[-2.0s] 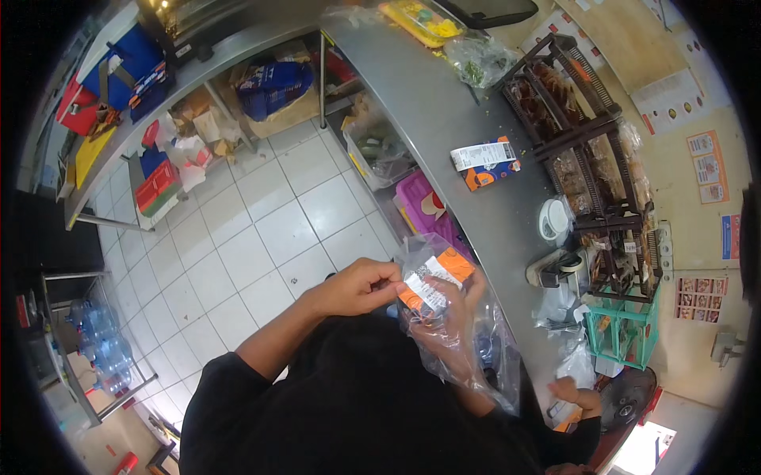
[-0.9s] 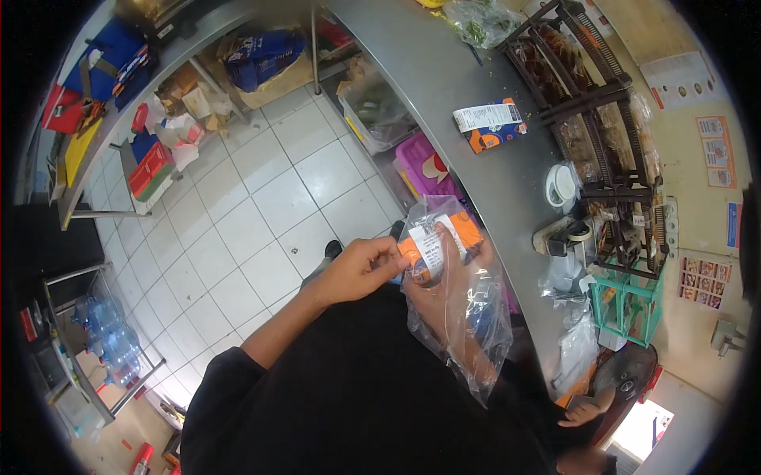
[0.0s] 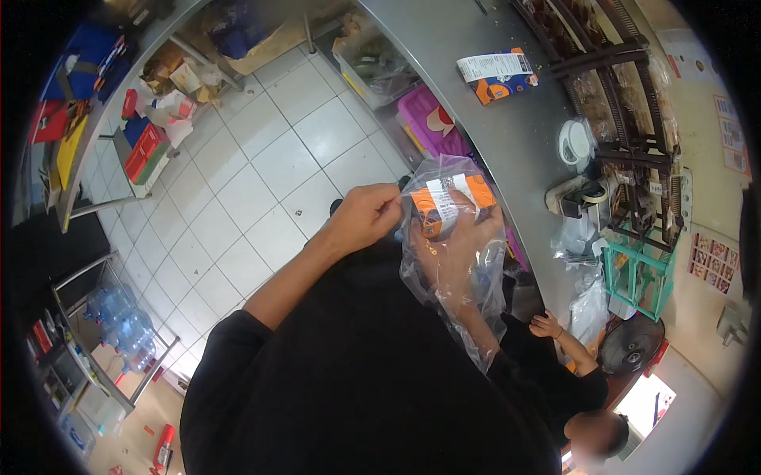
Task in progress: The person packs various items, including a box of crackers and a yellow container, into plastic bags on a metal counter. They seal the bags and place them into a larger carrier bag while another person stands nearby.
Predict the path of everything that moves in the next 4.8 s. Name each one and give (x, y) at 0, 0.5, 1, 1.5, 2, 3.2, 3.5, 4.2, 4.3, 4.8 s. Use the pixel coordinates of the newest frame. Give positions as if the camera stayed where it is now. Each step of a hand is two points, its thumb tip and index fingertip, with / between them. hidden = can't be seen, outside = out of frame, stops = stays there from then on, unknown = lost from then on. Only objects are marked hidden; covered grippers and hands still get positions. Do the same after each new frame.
orange and blue box with receipt: (452, 203) (447, 205) (452, 203) (488, 183) (514, 178) (510, 162) (505, 154) (512, 162) (512, 162) (562, 153)
clear plastic bag: (457, 252) (465, 253) (470, 254) (500, 228) (527, 158) (544, 159) (522, 143) (514, 152) (515, 142) (575, 141)
left hand: (397, 207)/(389, 209) (406, 217)/(396, 219) (409, 206)/(401, 220) (462, 251)/(451, 224) (557, 124)/(555, 132) (581, 156)/(584, 149) (505, 130)/(548, 96) (501, 155)/(513, 145) (505, 153)/(517, 143) (575, 134)/(572, 130)
right hand: (423, 221)/(461, 188) (420, 229)/(454, 191) (431, 230)/(451, 191) (468, 200)/(489, 172) (493, 156)/(498, 142) (511, 143)/(532, 141) (520, 148)/(527, 144) (506, 122)/(520, 119) (502, 121)/(523, 117) (521, 148)/(538, 141)

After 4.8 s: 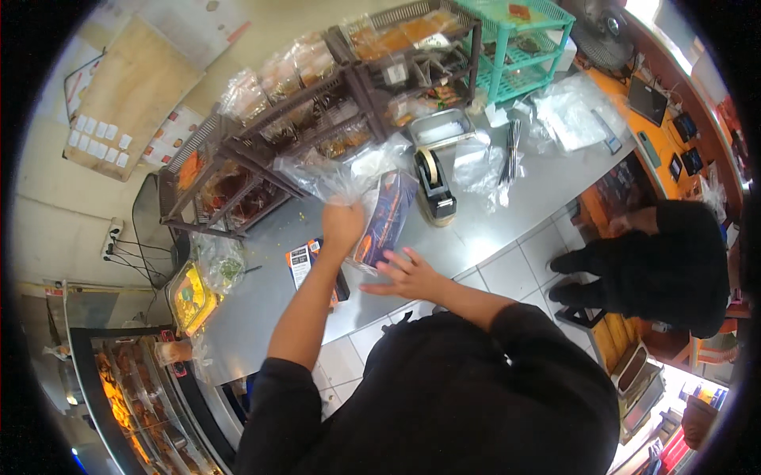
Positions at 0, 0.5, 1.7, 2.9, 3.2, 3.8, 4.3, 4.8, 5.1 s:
orange and blue box with receipt: (384, 220) (481, 300) (397, 285) (413, 270) stops
clear plastic bag: (369, 199) (502, 258) (377, 281) (394, 275) (397, 271) (391, 270) stops
left hand: (360, 205)/(357, 201) (431, 223)/(413, 215) (373, 291)/(360, 286) (386, 285)/(387, 282) (391, 288)/(391, 283) (386, 277)/(391, 276) stops
right hand: (382, 280)/(370, 282) (384, 275)/(384, 278) (436, 141)/(438, 141) (388, 300)/(386, 300) (399, 287)/(393, 282) (401, 273)/(397, 275) (396, 285)/(398, 290) stops

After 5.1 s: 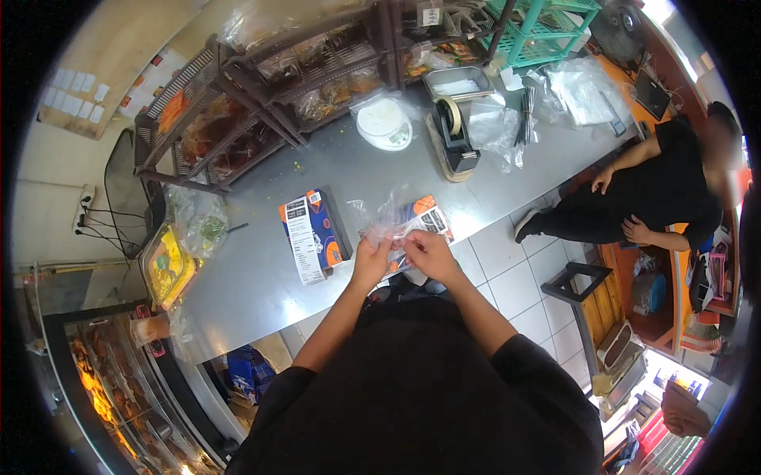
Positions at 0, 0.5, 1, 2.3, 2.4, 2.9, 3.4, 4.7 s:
orange and blue box with receipt: (423, 226) (423, 226) (423, 226) (423, 226) (423, 226) (423, 226) (423, 226) (452, 278)
clear plastic bag: (397, 224) (397, 222) (396, 223) (398, 223) (398, 222) (398, 221) (398, 223) (437, 271)
thin white zip tie: (397, 240) (398, 242) (396, 240) (420, 226) (406, 231) (404, 229) (415, 232) hidden
left hand: (391, 235)/(393, 230) (390, 235)/(397, 230) (388, 233)/(394, 232) (393, 233)/(398, 230) (393, 232)/(398, 227) (393, 233)/(397, 229) (396, 230)/(399, 227) (422, 273)/(424, 268)
right hand: (404, 244)/(406, 251) (403, 248)/(403, 253) (404, 244)/(402, 251) (442, 216)/(438, 216) (416, 236)/(414, 230) (413, 231)/(412, 231) (427, 228)/(426, 231) (467, 264)/(470, 240)

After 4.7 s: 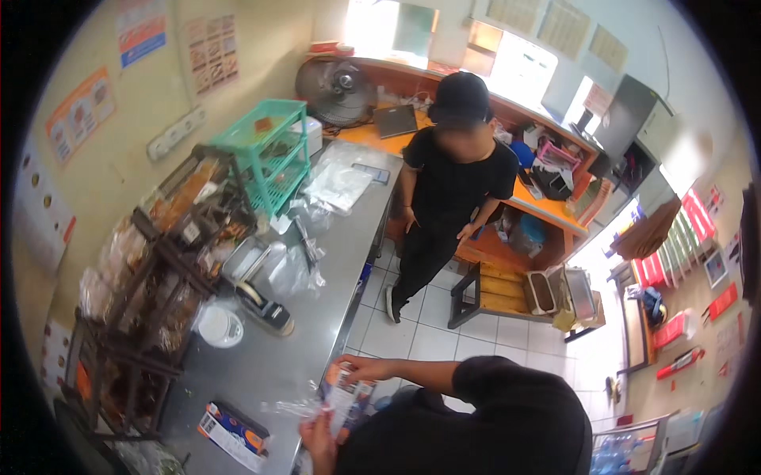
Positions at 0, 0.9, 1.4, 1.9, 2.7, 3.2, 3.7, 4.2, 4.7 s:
orange and blue box with receipt: (345, 398) (524, 208) hidden hidden (468, 154) (468, 154) (468, 154) (468, 154) hidden
clear plastic bag: (331, 401) (526, 199) hidden hidden (473, 144) (473, 144) (473, 144) (473, 144) hidden
clear plastic bag: hidden hidden hidden hidden (336, 197) (337, 200) (334, 197) (380, 144) (403, 203)
left hand: (321, 412)/(320, 407) (430, 343)/(424, 345) (489, 310)/(476, 296) (320, 386)/(304, 386) (278, 421)/(262, 448) (344, 222)/(329, 213) (342, 219)/(322, 210) (341, 175)/(338, 177) (368, 218)/(378, 218)
right hand: (345, 381)/(335, 363) (526, 210)/(524, 211) (432, 334)/(425, 330) (348, 323)/(341, 320) (331, 200)/(327, 198) (327, 205)/(325, 198) (331, 196)/(329, 197) (388, 125)/(377, 124) (433, 176)/(421, 178)

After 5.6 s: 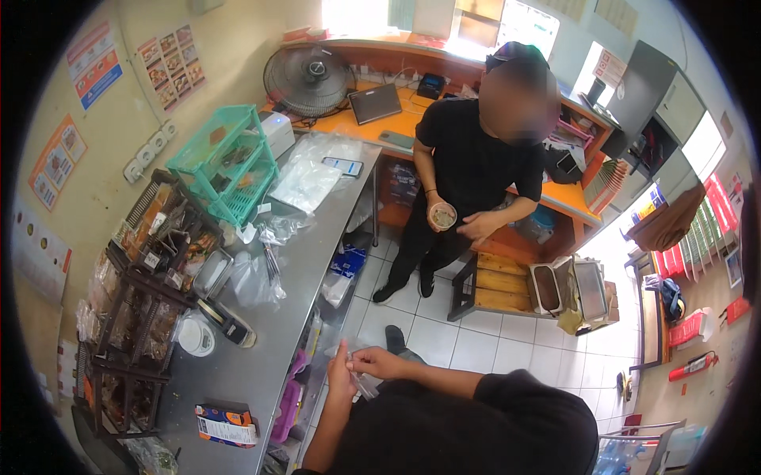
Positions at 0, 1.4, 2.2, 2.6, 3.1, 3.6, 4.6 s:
orange and blue box with receipt: (227, 424) (227, 424) (227, 424) (227, 424) (227, 424) (227, 424) outside
clear plastic bag: (364, 380) (380, 334) (325, 369) (320, 377) (310, 397) (332, 471) outside
crumpled clear plastic wrapper: (282, 227) (282, 227) (282, 227) (276, 201) (300, 342) hidden hidden
left hand: (339, 345)/(346, 355) (355, 336)/(337, 326) (343, 370)/(338, 370) (329, 380)/(322, 382) (314, 434)/(308, 427) (336, 472)/(325, 470) outside
right hand: (351, 367)/(359, 369) (422, 323)/(418, 316) (336, 286)/(329, 267) (289, 195)/(284, 196) (303, 346)/(282, 372) (336, 426)/(336, 438) (244, 469)/outside

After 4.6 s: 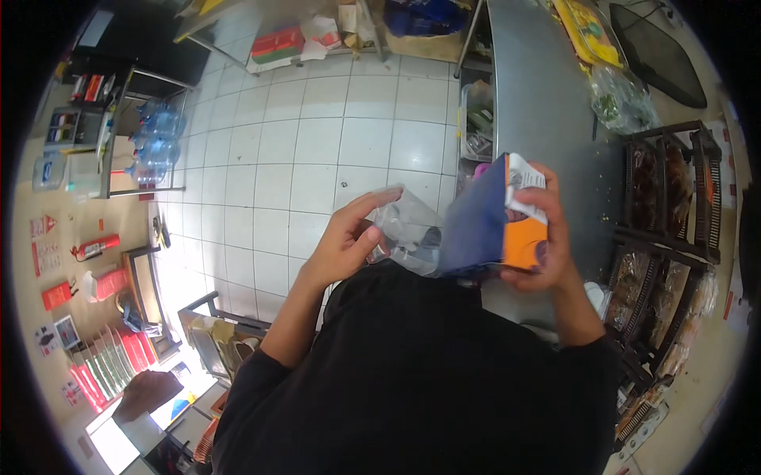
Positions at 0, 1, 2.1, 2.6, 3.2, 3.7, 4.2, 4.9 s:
orange and blue box with receipt: (499, 217) (400, 191) (547, 281) (530, 265) (534, 286) (528, 277) (524, 275) (538, 276)
clear plastic bag: (408, 232) (395, 189) (539, 287) (525, 285) (519, 302) (521, 293) (526, 293) (544, 278)
left hand: (373, 227)/(393, 198) (426, 244)/(432, 215) (509, 263)/(510, 252) (538, 252)/(547, 252) (535, 262)/(531, 264) (534, 261)/(532, 266) (545, 269)/(545, 269) (538, 321)/(556, 316)
right hand: (506, 264)/(518, 190) (387, 204)/(398, 172) (527, 277)/(563, 277) (516, 264)/(535, 260) (506, 295)/(534, 281) (496, 295)/(531, 272) (503, 290)/(530, 271) (509, 302)/(524, 299)

